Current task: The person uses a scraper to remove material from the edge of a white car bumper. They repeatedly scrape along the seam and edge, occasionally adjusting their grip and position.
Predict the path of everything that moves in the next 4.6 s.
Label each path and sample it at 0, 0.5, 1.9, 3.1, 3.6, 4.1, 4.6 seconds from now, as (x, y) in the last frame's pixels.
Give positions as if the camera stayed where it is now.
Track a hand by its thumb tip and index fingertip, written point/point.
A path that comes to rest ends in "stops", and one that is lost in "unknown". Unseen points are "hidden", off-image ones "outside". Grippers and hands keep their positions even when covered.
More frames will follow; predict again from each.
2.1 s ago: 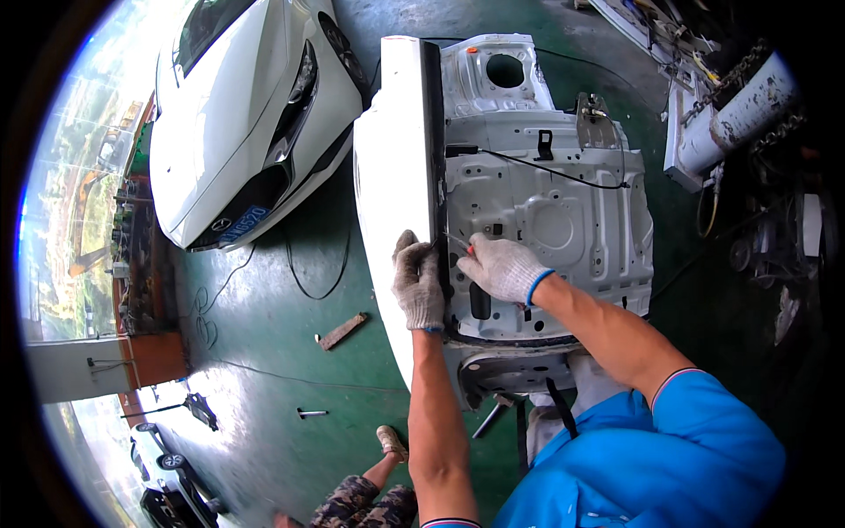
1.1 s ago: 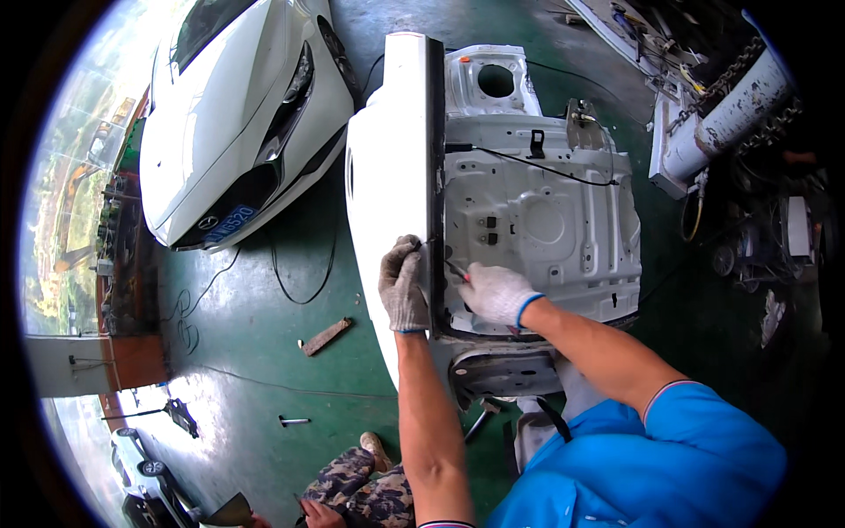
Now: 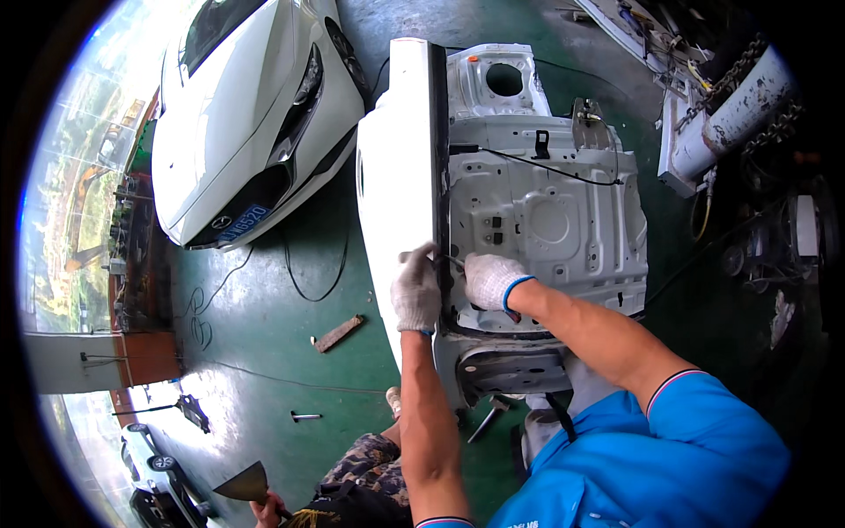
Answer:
red-handled scraper knife: (463, 265) (461, 270) (481, 285) (478, 287) (461, 280) (469, 310) (461, 281)
left hand: (425, 261)/(426, 245) (439, 267)/(439, 255) (437, 263)/(439, 257) (430, 270)/(428, 263) stops
right hand: (467, 280)/(479, 275) (474, 282)/(476, 276) (473, 290)/(483, 282) (472, 297)/(484, 292) (461, 290)/(474, 282) (472, 313)/(481, 305) (458, 290)/(473, 284)

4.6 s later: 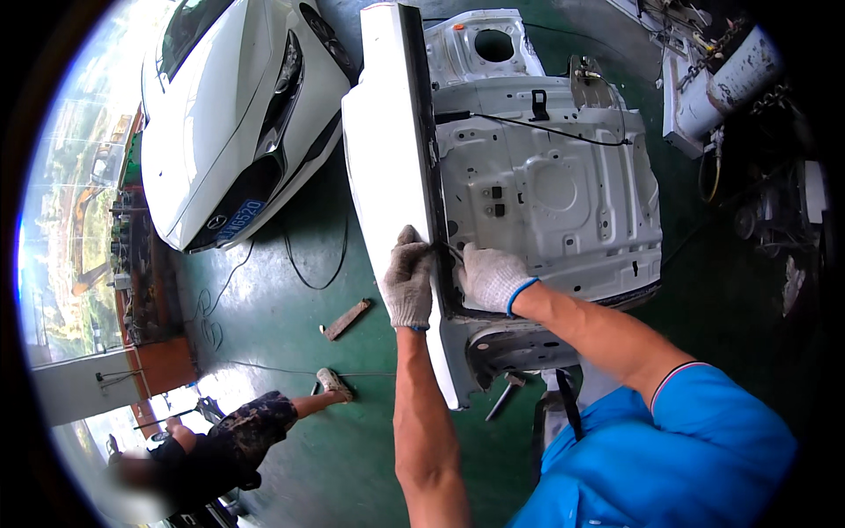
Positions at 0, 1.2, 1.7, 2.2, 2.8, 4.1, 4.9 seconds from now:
red-handled scraper knife: (462, 259) (456, 256) (454, 263) (453, 265) (459, 267) (459, 282) (465, 273)
left hand: (426, 257)/(425, 245) (424, 258)/(421, 248) (420, 261)/(413, 251) (437, 264)/(435, 250) (437, 263)/(437, 253) (434, 277)/(432, 270) (445, 275)/(440, 264)
right hand: (459, 268)/(475, 261) (462, 268)/(473, 262) (466, 279)/(472, 265) (458, 283)/(465, 273) (463, 278)/(471, 263) (466, 301)/(475, 288) (461, 279)/(477, 271)

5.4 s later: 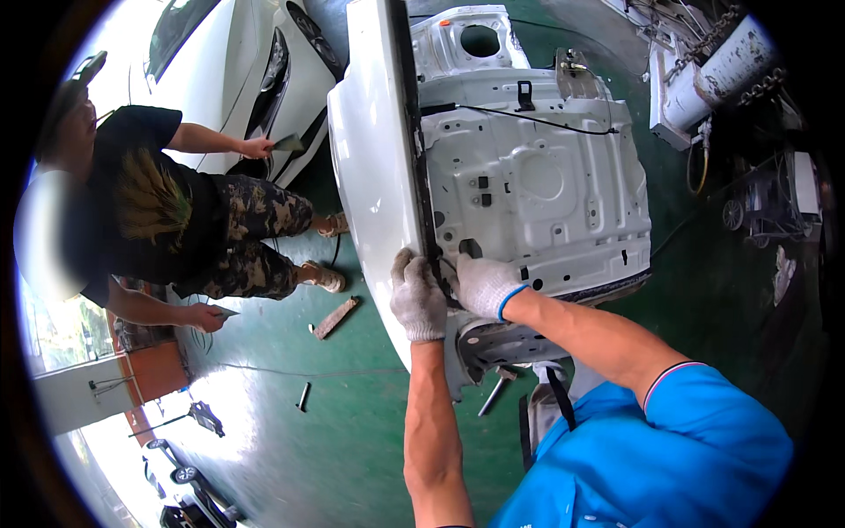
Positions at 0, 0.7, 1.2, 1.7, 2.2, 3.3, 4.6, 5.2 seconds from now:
red-handled scraper knife: (454, 268) (446, 259) (460, 270) (454, 269) (449, 267) (503, 292) (449, 280) (450, 275)
right hand: (460, 279)/(469, 269) (449, 270)/(462, 261) (459, 281)/(472, 268) (450, 275)/(462, 271) (449, 282)/(464, 272) (505, 310)/(510, 293) (464, 296)/(468, 281) (460, 289)/(466, 278)

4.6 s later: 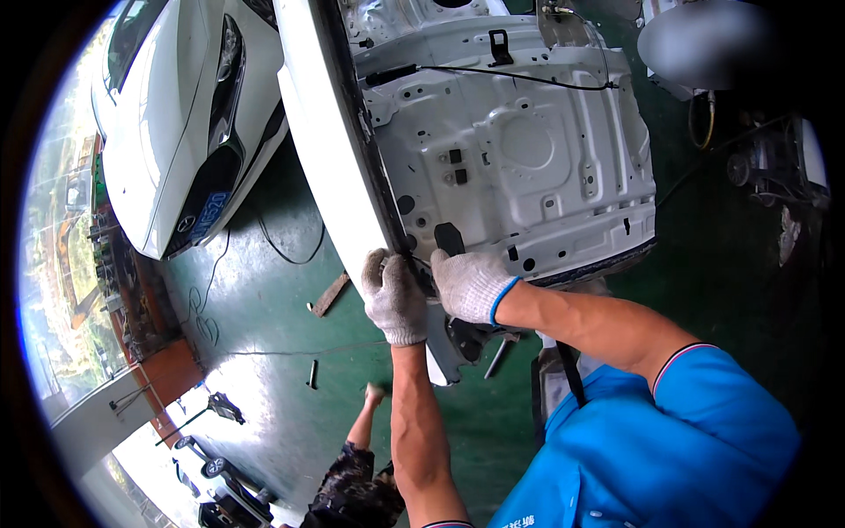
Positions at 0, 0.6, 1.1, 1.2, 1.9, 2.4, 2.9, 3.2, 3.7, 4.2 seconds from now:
red-handled scraper knife: (430, 267) (430, 262) (434, 269) (441, 271) (437, 266) (437, 263) (441, 264) (442, 266) (447, 277) (445, 277)
left hand: (402, 265)/(399, 256) (398, 267)/(395, 260) (395, 272)/(391, 267) (396, 272)/(392, 268) (398, 273)/(394, 270) (401, 274)/(399, 269) (400, 274)/(398, 268) (401, 274)/(399, 270) (400, 277)/(397, 274) (398, 274)/(393, 268)

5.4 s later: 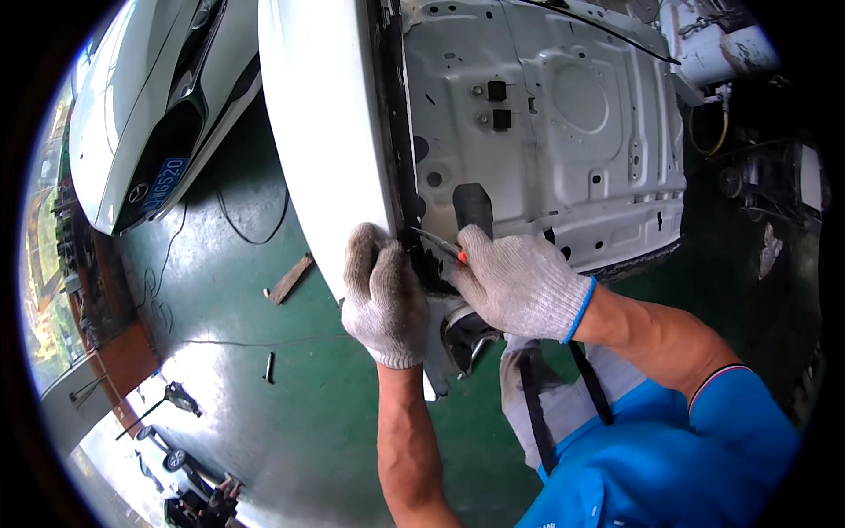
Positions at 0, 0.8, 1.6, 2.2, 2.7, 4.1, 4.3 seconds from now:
red-handled scraper knife: (461, 256) (479, 278) (462, 269) (456, 260) (465, 268) (451, 267) (457, 266)
left hand: (394, 256)/(392, 243) (395, 254)/(389, 246) (396, 260)/(390, 251) (399, 261)/(392, 254) (397, 265)/(390, 258) (416, 270)/(418, 243) (409, 269)/(411, 248)
right hand: (462, 272)/(481, 255) (475, 289)/(497, 273) (461, 286)/(485, 268) (454, 273)/(478, 258) (462, 284)/(485, 263) stops

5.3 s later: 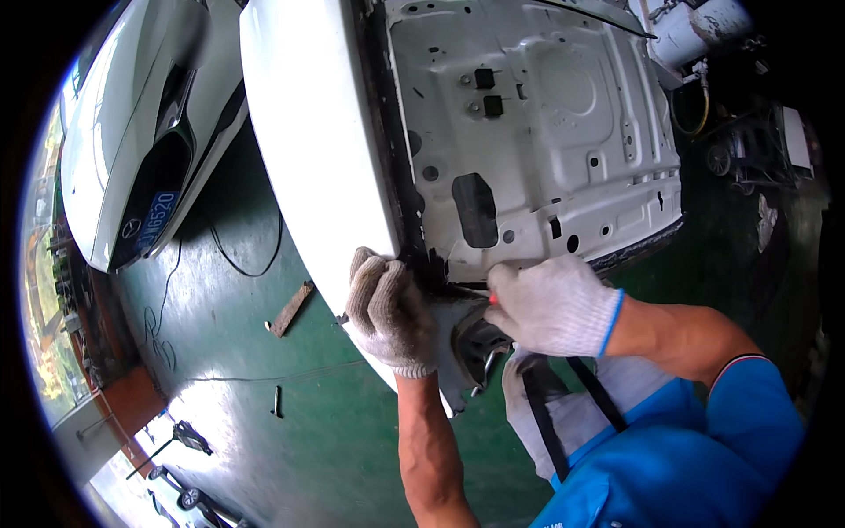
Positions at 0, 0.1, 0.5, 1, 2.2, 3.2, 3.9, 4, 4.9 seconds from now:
red-handled scraper knife: (492, 298) (493, 285) (461, 266) (488, 280) (569, 324) (571, 357) (606, 267) (615, 241) (594, 110)
black sealant strip: (404, 265) (400, 260) (407, 256) (405, 264) (387, 349) (400, 390) hidden hidden hidden
left hand: (397, 274)/(396, 266) (397, 274)/(396, 265) (399, 275)/(401, 266) (398, 282)/(399, 275) (386, 367)/(375, 363) (499, 426)/(484, 421) (492, 261)/(432, 220) (488, 205)/(427, 154) (516, 113)/(483, 81)
right hand: (495, 307)/(514, 283) (488, 300)/(508, 276) (463, 278)/(483, 259) (482, 296)/(501, 269) (566, 344)/(581, 316) (582, 381)/(566, 344) (616, 298)/(594, 252) (629, 274)/(605, 230) (597, 91)/(552, 83)

